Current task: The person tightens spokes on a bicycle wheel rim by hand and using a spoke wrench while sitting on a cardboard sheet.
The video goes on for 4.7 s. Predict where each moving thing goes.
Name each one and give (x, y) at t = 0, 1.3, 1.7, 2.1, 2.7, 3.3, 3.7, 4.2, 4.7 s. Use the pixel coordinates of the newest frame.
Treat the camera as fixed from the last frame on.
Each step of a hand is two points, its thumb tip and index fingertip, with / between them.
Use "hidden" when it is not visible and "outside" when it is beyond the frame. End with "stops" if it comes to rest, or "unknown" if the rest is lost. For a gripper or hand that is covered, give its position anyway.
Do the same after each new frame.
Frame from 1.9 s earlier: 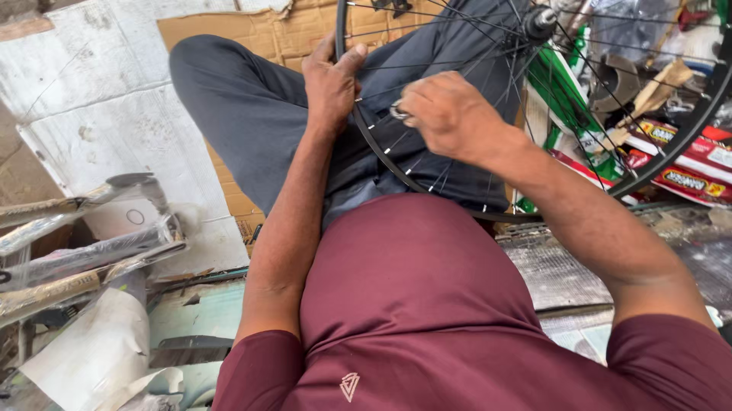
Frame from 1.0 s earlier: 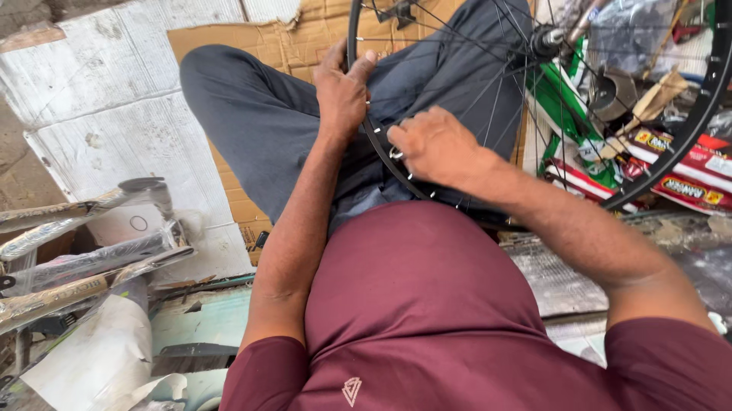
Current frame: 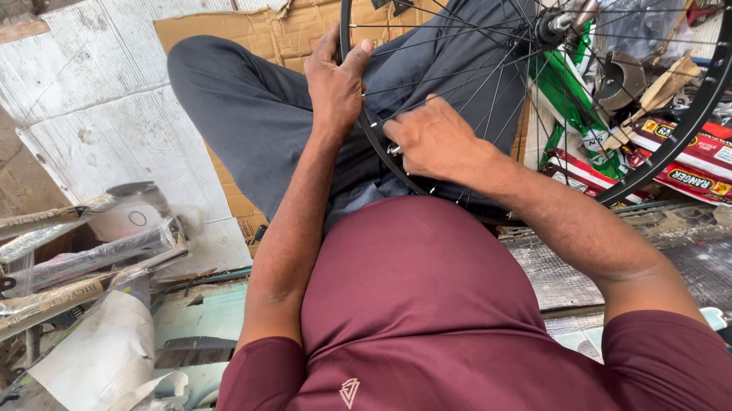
round silver spoke wrench: (396, 147) (395, 147) (399, 146) (394, 146) (409, 138) (401, 144) (395, 145) (395, 145) (409, 129)
right hand: (411, 147)/(405, 140) (402, 144)/(399, 135) (401, 153)/(384, 127) (398, 142)/(407, 142) (415, 137)/(405, 131) (411, 161)/(410, 154) (407, 147)/(406, 139) (403, 143)/(406, 138) (414, 134)/(408, 126)

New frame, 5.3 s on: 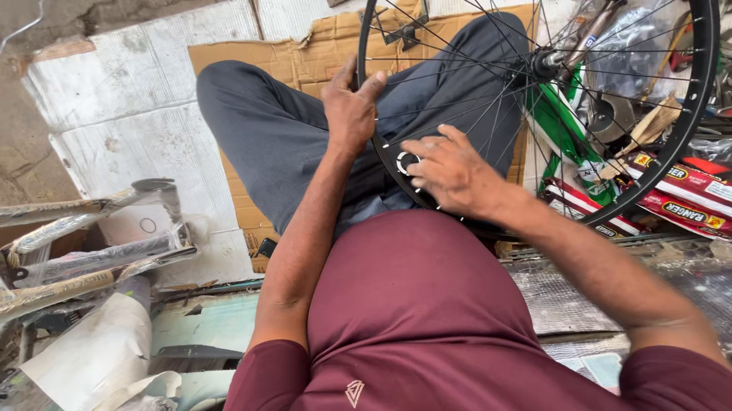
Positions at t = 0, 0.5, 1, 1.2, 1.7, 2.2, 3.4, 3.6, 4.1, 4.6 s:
round silver spoke wrench: (407, 163) (402, 164) (410, 165) (408, 163) (412, 151) (439, 125) (411, 161) stops
left hand: (382, 70)/(371, 52) (379, 71)/(370, 57) (389, 73)/(378, 53) (386, 73)/(378, 58) (381, 75)/(372, 58) (376, 77)/(371, 66) (383, 73)/(375, 60) (385, 77)/(380, 66) (387, 74)/(378, 58) (381, 76)/(370, 58)
right hand: (418, 180)/(413, 170) (411, 158)/(384, 127) (414, 182)/(391, 136) (410, 167)/(406, 151) (416, 157)/(422, 147) (439, 135)/(448, 128) (421, 183)/(413, 171) (414, 171)/(415, 159) (417, 175)/(404, 146) (411, 167)/(411, 155)

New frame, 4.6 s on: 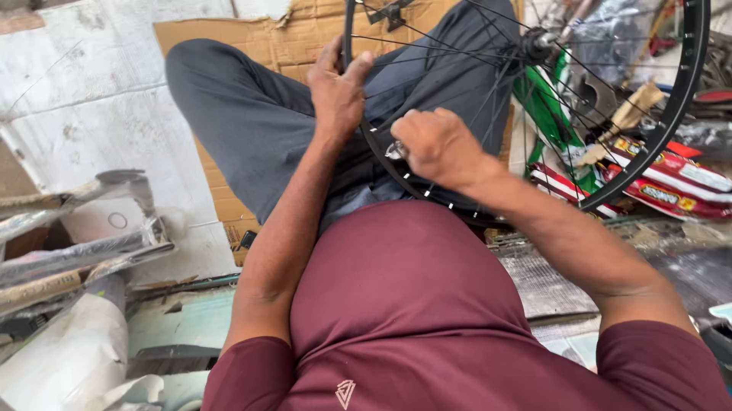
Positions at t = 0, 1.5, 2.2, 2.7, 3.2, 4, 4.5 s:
round silver spoke wrench: (397, 150) (429, 138) (404, 153) (402, 153) (412, 149) (397, 132) (388, 144)
right hand: (402, 154)/(401, 142) (437, 156)/(437, 144) (411, 161)/(408, 148) (409, 156)/(406, 147) (415, 168)/(408, 141) (400, 133)/(398, 124) (393, 146)/(392, 130)

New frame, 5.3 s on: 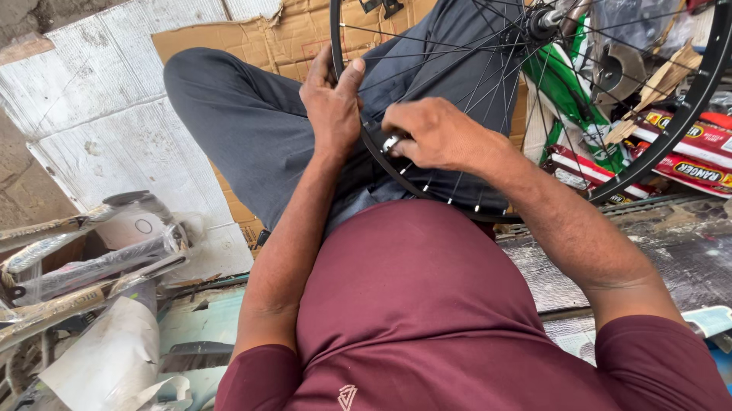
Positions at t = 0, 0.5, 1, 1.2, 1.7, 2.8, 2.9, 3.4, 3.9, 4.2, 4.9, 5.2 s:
black spoked bicycle wheel: (540, 24) (533, 29) (530, 29) (533, 27) (540, 22) (537, 13) (542, 11) (543, 5) (540, 12) (539, 14) (538, 27) (539, 26)
round silver spoke wrench: (391, 144) (402, 154) (399, 149) (399, 149) (393, 139) (393, 129) (394, 114) (395, 133) (398, 141) (398, 143) (393, 141) (392, 143)
left hand: (358, 62)/(344, 43) (358, 82)/(339, 63) (357, 80)/(341, 62) (358, 79)/(341, 60) (359, 61)/(343, 42) (357, 62)/(346, 47) (363, 67)/(351, 55) (357, 49)/(354, 43) (359, 51)/(353, 43) (361, 51)/(354, 43) (361, 47)/(354, 31) (360, 49)/(352, 33)
right hand: (394, 154)/(392, 134) (409, 166)/(405, 157) (402, 150)/(396, 142) (403, 151)/(395, 141) (395, 142)/(390, 129) (402, 137)/(398, 125) (405, 126)/(403, 117) (399, 139)/(389, 127) (410, 137)/(404, 131) (411, 143)/(402, 130) (402, 141)/(394, 127) (402, 158)/(395, 133)

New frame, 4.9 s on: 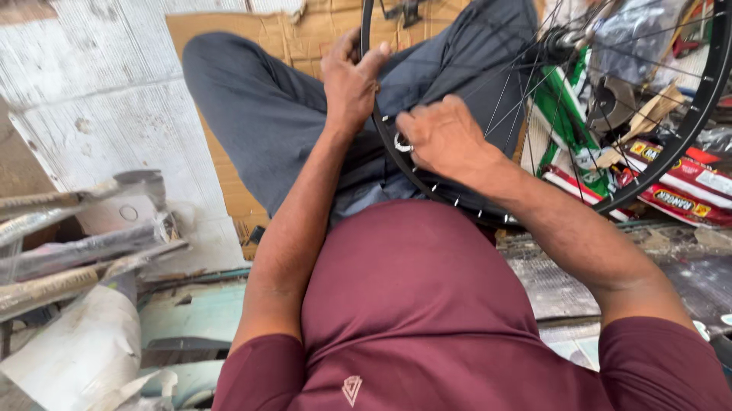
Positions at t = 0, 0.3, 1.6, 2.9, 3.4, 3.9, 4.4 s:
black spoked bicycle wheel: (554, 46) (554, 45) (552, 37) (545, 35) (546, 33) (547, 32) (551, 34)
round silver spoke wrench: (404, 142) (406, 142) (403, 142) (400, 136) (403, 137) (389, 116) (392, 136)
left hand: (383, 46)/(377, 31) (382, 49)/(373, 33) (378, 54)/(370, 36) (370, 52)/(362, 38) (370, 53)/(360, 38) (371, 50)/(361, 35) (373, 48)/(366, 33)
right hand: (413, 142)/(406, 127) (414, 157)/(411, 133) (408, 146)/(407, 132) (403, 137)/(401, 128) (408, 140)/(409, 130) (390, 123)/(388, 112) (404, 134)/(402, 125)

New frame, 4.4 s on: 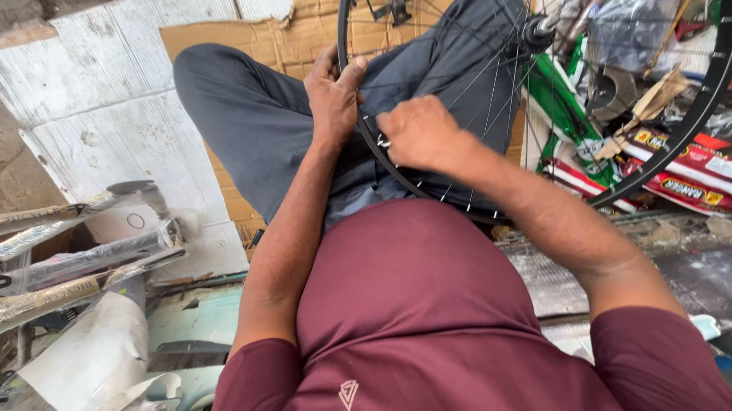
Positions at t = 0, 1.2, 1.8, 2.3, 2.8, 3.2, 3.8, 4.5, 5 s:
round silver spoke wrench: (384, 140) (389, 136) (386, 130) (393, 127) (394, 124) (423, 108) (417, 119) (398, 134) (388, 129)
left hand: (360, 56)/(353, 41) (362, 61)/(354, 48) (361, 49)/(349, 34) (366, 54)/(352, 41) (366, 34)/(362, 23) (368, 53)/(359, 39) (370, 58)/(357, 42) (372, 59)/(361, 43) (365, 58)/(357, 42)
right hand: (395, 138)/(394, 129) (395, 154)/(383, 123) (395, 143)/(395, 121) (398, 146)/(384, 119) (403, 123)/(394, 112) (435, 111)/(427, 105) (422, 124)/(419, 119) (401, 132)/(401, 119) (400, 130)/(393, 121)

